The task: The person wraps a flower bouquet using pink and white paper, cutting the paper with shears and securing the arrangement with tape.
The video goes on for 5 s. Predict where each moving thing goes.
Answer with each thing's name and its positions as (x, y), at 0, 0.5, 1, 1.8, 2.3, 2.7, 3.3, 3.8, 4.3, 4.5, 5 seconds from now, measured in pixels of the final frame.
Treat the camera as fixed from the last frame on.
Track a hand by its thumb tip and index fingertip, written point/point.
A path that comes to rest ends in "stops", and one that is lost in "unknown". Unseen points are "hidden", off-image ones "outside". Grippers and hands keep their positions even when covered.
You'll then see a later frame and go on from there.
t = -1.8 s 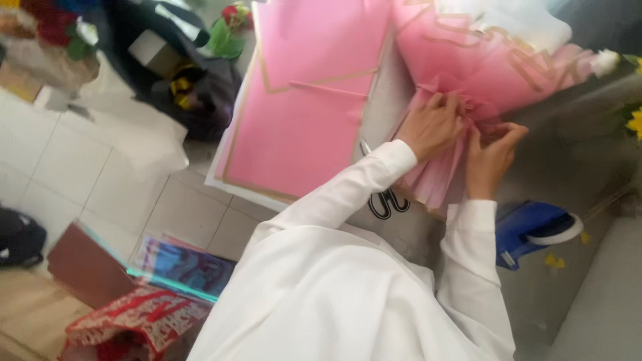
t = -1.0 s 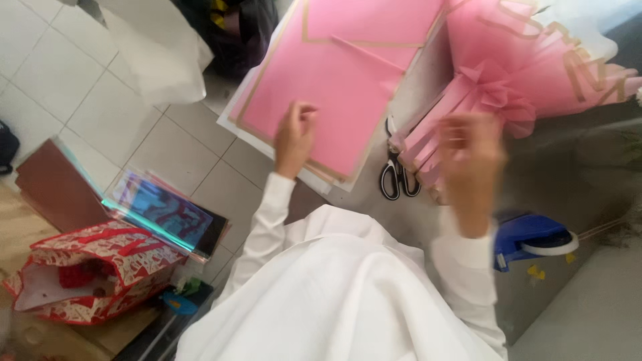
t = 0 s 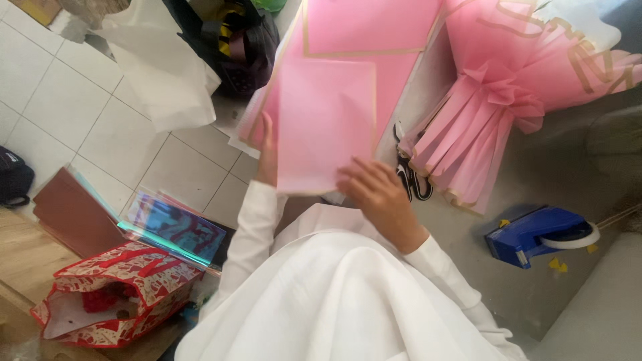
small pink wrapping sheet with gold edge: (325, 127) (333, 131) (350, 93) (379, 78) (373, 95) (367, 126) (342, 152) (341, 121) (352, 94) (349, 93) (355, 109)
black and white shears: (411, 175) (411, 175) (411, 175) (411, 175) (411, 175) (411, 175) (411, 175) (411, 175) (410, 206) (485, 233) (504, 160)
left hand: (277, 120)/(301, 126) (316, 112)/(327, 95) (299, 83)/(298, 72) (333, 15)/(324, 27) (323, 50)/(327, 45) (323, 72)/(319, 82) (385, 127)/(411, 62) (371, 75)/(359, 72) (383, 66)/(390, 74) (365, 50)/(379, 62) (366, 65)/(383, 79)
right hand: (339, 189)/(336, 183) (372, 127)/(397, 93) (418, 103)/(418, 105) (459, 28)/(460, 39) (452, 80)/(490, 68) (462, 96)/(463, 99) (398, 60)/(427, 25) (413, 199)/(414, 197) (407, 234)/(415, 220) (440, 251)/(495, 233) (454, 186)/(528, 175)

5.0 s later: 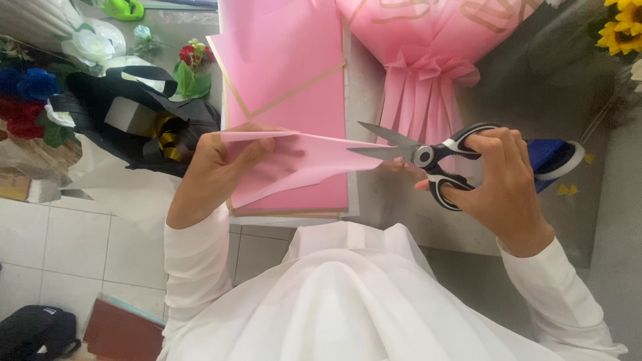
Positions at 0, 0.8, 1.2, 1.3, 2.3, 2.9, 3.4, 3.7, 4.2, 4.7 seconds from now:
small pink wrapping sheet with gold edge: (296, 160) (303, 165) (306, 173) (308, 175) (313, 183) (329, 182) (337, 186) (346, 188) (354, 197) (358, 209)
black and white shears: (429, 157) (430, 171) (429, 175) (425, 178) (419, 185) (418, 184) (417, 184) (416, 186) (407, 189) (384, 194)
left hand: (272, 141)/(298, 137) (283, 153)/(304, 147) (292, 166)/(315, 158) (294, 165)/(319, 163) (309, 176)/(332, 172) (324, 176)/(342, 177) (336, 178)/(351, 181) (343, 182)/(364, 177) (347, 186)/(366, 178) (369, 202)/(381, 211)
right hand: (415, 182)/(467, 148) (424, 195)/(469, 170) (423, 201)/(468, 171) (418, 201)/(462, 172) (438, 183)/(462, 178) (442, 182)/(462, 181) (450, 180)/(461, 181) (432, 186)/(461, 184) (427, 190)/(450, 190) (400, 204)/(414, 184)

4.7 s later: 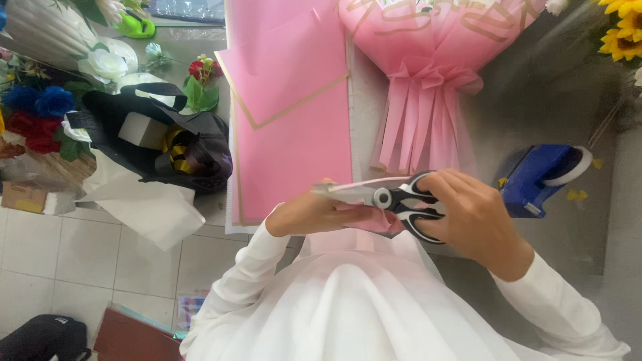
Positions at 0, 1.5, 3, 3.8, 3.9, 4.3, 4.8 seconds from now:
small pink wrapping sheet with gold edge: (363, 215) (320, 131) (327, 121) (347, 186) (350, 189) (346, 193) (355, 182)
left hand: (374, 208)/(386, 216) (294, 145)/(287, 95) (294, 118)/(279, 131) (347, 186)/(338, 185) (349, 194)/(344, 193) (347, 186)/(339, 179) (356, 164)/(320, 127)
right hand: (405, 209)/(419, 190) (372, 123)/(377, 108) (363, 110)/(370, 114) (354, 190)/(355, 188) (356, 197)/(356, 193) (355, 185)/(355, 179) (364, 164)/(396, 135)

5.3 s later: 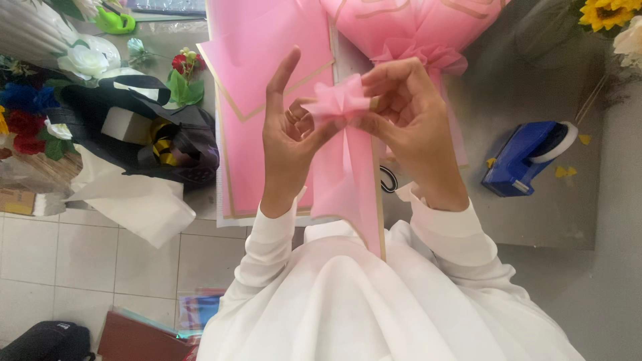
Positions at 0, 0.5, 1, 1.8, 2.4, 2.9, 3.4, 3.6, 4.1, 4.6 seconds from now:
small pink wrapping sheet with gold edge: (346, 155) (365, 117) (367, 138) (361, 158) (363, 150) (336, 118) (341, 104) (347, 102) (414, 137) (438, 141)
left hand: (344, 119)/(292, 55) (358, 120)/(358, 112) (359, 121)/(329, 98) (356, 128)/(354, 119) (365, 112)/(329, 60) (267, 57)/(228, 44) (274, 52)/(253, 54) (275, 56)/(254, 57) (402, 108)/(351, 62) (438, 113)/(383, 67)
right hand: (349, 115)/(369, 84) (370, 114)/(372, 96) (374, 118)/(396, 84) (366, 121)/(383, 108) (368, 103)/(381, 103) (412, 154)/(423, 141) (371, 186)/(395, 171) (388, 175)/(384, 183) (435, 130)/(457, 65) (464, 115)/(453, 112)

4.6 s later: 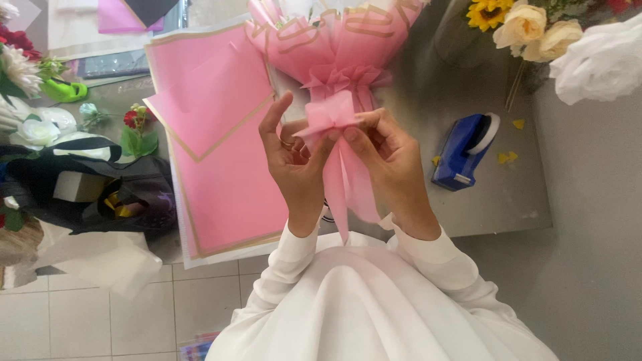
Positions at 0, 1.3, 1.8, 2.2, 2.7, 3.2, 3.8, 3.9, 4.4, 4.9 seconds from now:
small pink wrapping sheet with gold edge: (339, 155) (415, 156) (424, 159) (429, 162) (444, 167) (430, 169) (445, 175) (447, 177) (408, 155) (412, 151)
left hand: (335, 131)/(279, 99) (417, 138)/(405, 134) (430, 137)/(416, 133) (425, 149)/(420, 149) (440, 144)/(427, 154) (429, 149)/(419, 140) (458, 161)/(453, 152) (450, 159)/(447, 152) (414, 134)/(412, 126) (419, 123)/(414, 119)
right hand: (348, 130)/(346, 128) (420, 124)/(418, 127) (432, 135)/(432, 141) (435, 140)/(439, 150) (454, 139)/(451, 145) (442, 141)/(446, 141) (455, 139)/(460, 155) (457, 138)/(467, 157) (480, 174)/(480, 173) (471, 186)/(466, 191)

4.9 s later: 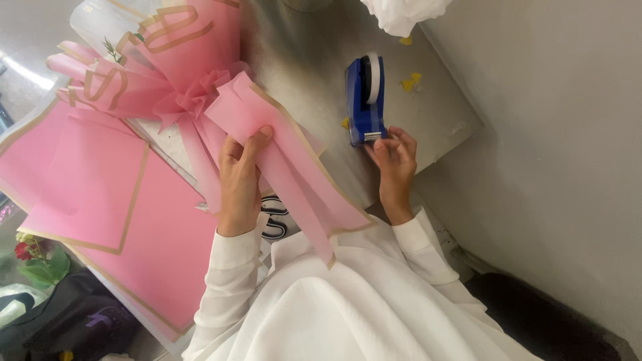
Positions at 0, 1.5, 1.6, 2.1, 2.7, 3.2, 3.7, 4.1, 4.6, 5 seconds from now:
small pink wrapping sheet with gold edge: (283, 160) (274, 179) (273, 180) (261, 212) (193, 178) (196, 164) (227, 154) (242, 155) (242, 162) (256, 159)
bouquet wrapped in pink and white paper: (183, 82) (183, 82) (183, 82) (183, 82) (183, 82) (179, 83) (199, 81) (203, 84) (202, 89) (215, 89)
left hand: (271, 130)/(267, 126) (269, 161)/(251, 174) (267, 163)/(250, 175) (246, 200)/(234, 193) (148, 161)/(150, 159) (173, 134)/(172, 127) (193, 126)/(193, 114) (189, 129)/(203, 116) (195, 128)/(198, 117) (213, 122)/(222, 113)
right hand: (378, 142)/(377, 147) (274, 151)/(285, 146) (269, 151)/(285, 142) (251, 201)/(245, 157) (176, 136)/(168, 130) (174, 129)/(167, 123) (191, 121)/(190, 113) (203, 122)/(205, 113) (197, 121)/(204, 112) (212, 120)/(217, 113)

